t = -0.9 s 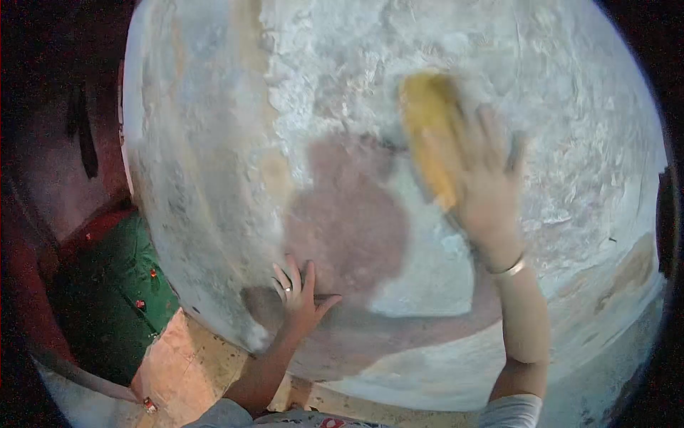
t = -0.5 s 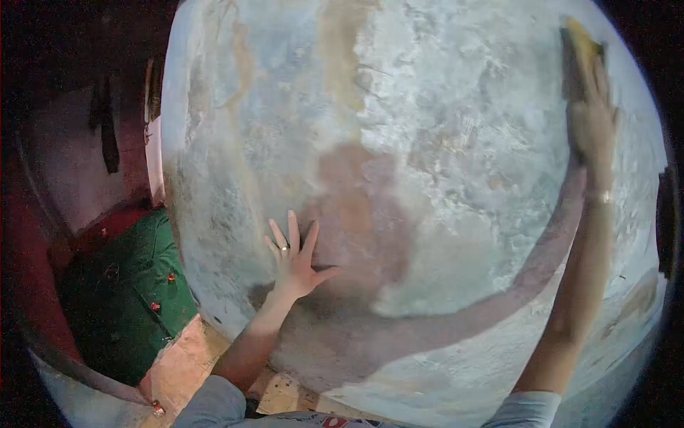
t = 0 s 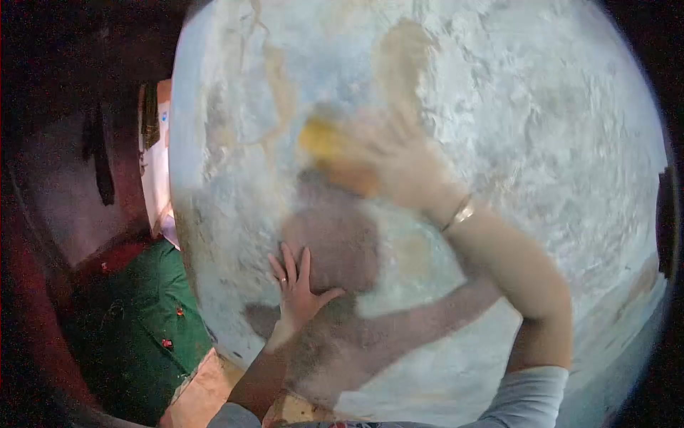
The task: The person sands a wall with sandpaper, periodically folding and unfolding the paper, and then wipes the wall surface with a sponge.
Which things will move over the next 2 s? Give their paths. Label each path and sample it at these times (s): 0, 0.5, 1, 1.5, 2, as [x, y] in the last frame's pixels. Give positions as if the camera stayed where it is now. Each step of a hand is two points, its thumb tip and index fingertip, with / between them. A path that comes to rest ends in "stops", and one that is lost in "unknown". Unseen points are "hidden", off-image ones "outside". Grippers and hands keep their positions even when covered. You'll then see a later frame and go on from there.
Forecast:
yellow sponge: [337, 152] [302, 236] [327, 168] [327, 161] [327, 154]
left hand: [344, 293]/[306, 251] [333, 295]/[289, 251] [321, 306]/[281, 276] [322, 326]/[288, 299] [318, 372]/[322, 364]
right hand: [382, 152]/[357, 131] [331, 209]/[301, 178] [381, 185]/[359, 160] [393, 132]/[389, 97] [361, 189]/[347, 170]

